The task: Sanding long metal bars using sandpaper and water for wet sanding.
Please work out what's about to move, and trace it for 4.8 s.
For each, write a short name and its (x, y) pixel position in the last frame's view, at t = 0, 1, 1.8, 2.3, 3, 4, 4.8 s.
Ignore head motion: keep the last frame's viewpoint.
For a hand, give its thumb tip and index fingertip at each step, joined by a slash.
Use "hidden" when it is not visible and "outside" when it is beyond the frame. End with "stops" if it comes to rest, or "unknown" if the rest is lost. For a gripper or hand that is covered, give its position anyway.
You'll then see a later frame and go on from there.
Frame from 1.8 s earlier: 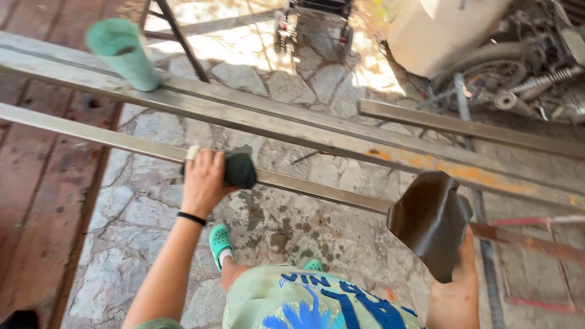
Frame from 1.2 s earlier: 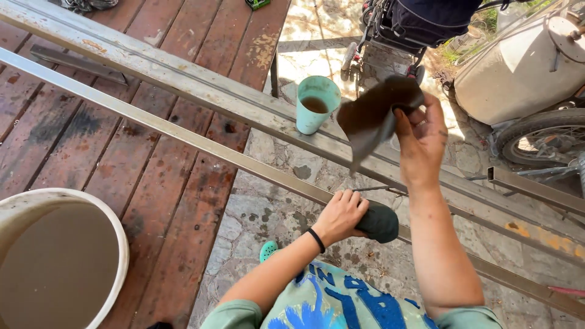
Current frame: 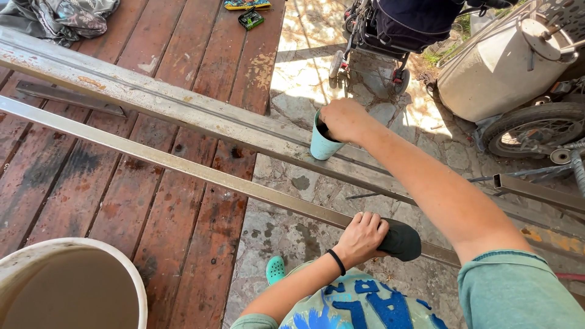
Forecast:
dark sandpaper sheet: (325, 131) (336, 129) outside (574, 308) outside (527, 281) (549, 301)
dark green cloth: (396, 239) (394, 239) (389, 244) (377, 239) (380, 241) (376, 242) (363, 237)
left hand: (382, 255)/(381, 225) (380, 254)/(378, 225) (380, 257)/(376, 230) (374, 262)/(367, 225) (390, 260)/(374, 230) (376, 257)/(376, 227) (368, 255)/(361, 224)
right hand: (333, 127)/(336, 132) (332, 127)/(326, 120) outside (576, 302)/outside (572, 291)/outside (477, 270)/(526, 262) (504, 299)/(555, 284)

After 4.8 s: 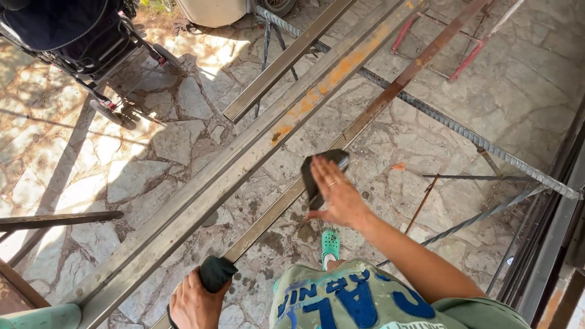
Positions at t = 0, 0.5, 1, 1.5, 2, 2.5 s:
dark sandpaper sheet: (322, 175) (361, 125) (341, 155) (361, 125) (356, 121) (334, 153)
right hand: (302, 212)/(311, 161) (333, 174)/(343, 123) (323, 197)/(327, 140) (337, 174)/(340, 123) (323, 159)/(329, 112) (317, 179)/(315, 140)

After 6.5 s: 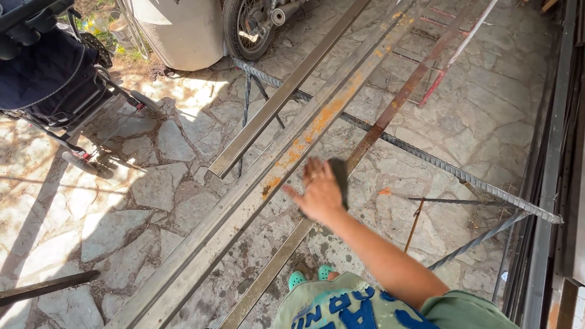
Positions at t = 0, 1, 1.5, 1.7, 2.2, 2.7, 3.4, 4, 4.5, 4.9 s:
dark sandpaper sheet: (333, 180) (307, 212) (355, 175) (342, 180) (359, 176) (376, 137) (372, 140) (366, 174) (366, 154) (344, 175)
right hand: (279, 188)/(303, 171) (268, 242)/(288, 201) (326, 198)/(343, 163) (313, 213)/(324, 172) (345, 219)/(344, 169) (349, 177)/(357, 130) (343, 182)/(348, 132) (353, 208)/(357, 157) (349, 190)/(346, 145) (317, 220)/(321, 168)

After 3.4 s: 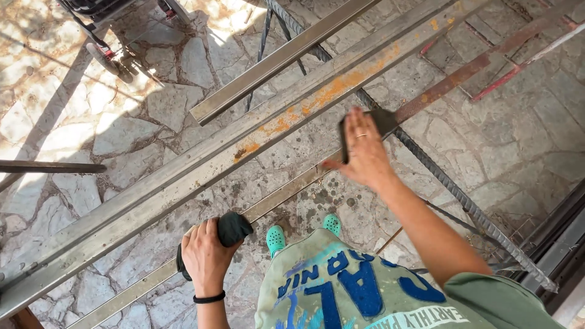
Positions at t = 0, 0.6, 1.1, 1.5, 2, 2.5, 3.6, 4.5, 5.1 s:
dark sandpaper sheet: (367, 132) (345, 168) (356, 146) (320, 161) (274, 208) (322, 181) (369, 141) (334, 159) (359, 139)
right hand: (319, 168)/(345, 114) (318, 199)/(344, 146) (325, 177)/(336, 128) (278, 197)/(298, 145) (248, 271)/(247, 203) (298, 226)/(310, 171) (329, 177)/(350, 127) (301, 172)/(326, 132) (332, 137)/(335, 113)

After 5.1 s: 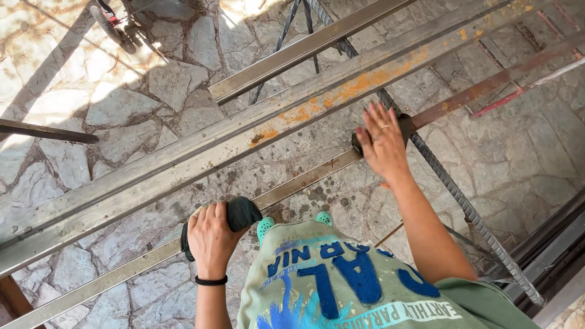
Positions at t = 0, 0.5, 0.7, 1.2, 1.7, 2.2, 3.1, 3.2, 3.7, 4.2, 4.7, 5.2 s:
dark sandpaper sheet: (382, 135) (370, 134) (331, 165) (359, 145) (329, 166) (380, 142) (365, 139) (337, 177) (369, 155) (364, 142) (356, 168) (382, 135)
right hand: (357, 129)/(360, 106) (323, 156)/(358, 119) (294, 209)/(317, 157) (323, 129)/(344, 129) (288, 167)/(319, 131) (354, 138)/(389, 113) (317, 157)/(354, 112) (298, 217)/(321, 154) (330, 178)/(363, 130) (315, 164)/(350, 117) (315, 198)/(343, 145) (331, 150)/(370, 110)

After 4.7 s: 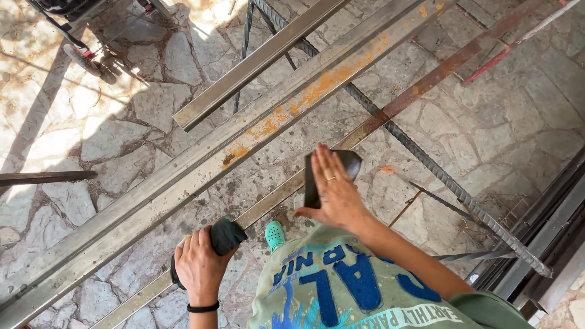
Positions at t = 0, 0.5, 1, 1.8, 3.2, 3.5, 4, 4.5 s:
dark sandpaper sheet: (329, 175) (352, 136) (328, 177) (338, 164) (265, 204) (276, 185) (260, 205) (322, 156)
left hand: (238, 244)/(209, 232) (237, 244)/(208, 234) (236, 242)/(208, 232) (236, 241)/(210, 232) (242, 245)/(212, 236) (236, 244)/(212, 237) (236, 255)/(201, 220) (235, 252)/(210, 240)
right hand: (293, 212)/(313, 153) (303, 159)/(337, 112) (302, 210)/(322, 155) (320, 201)/(341, 145) (225, 240)/(246, 184) (232, 191)/(259, 153) (225, 202)/(250, 172) (294, 147)/(325, 123)

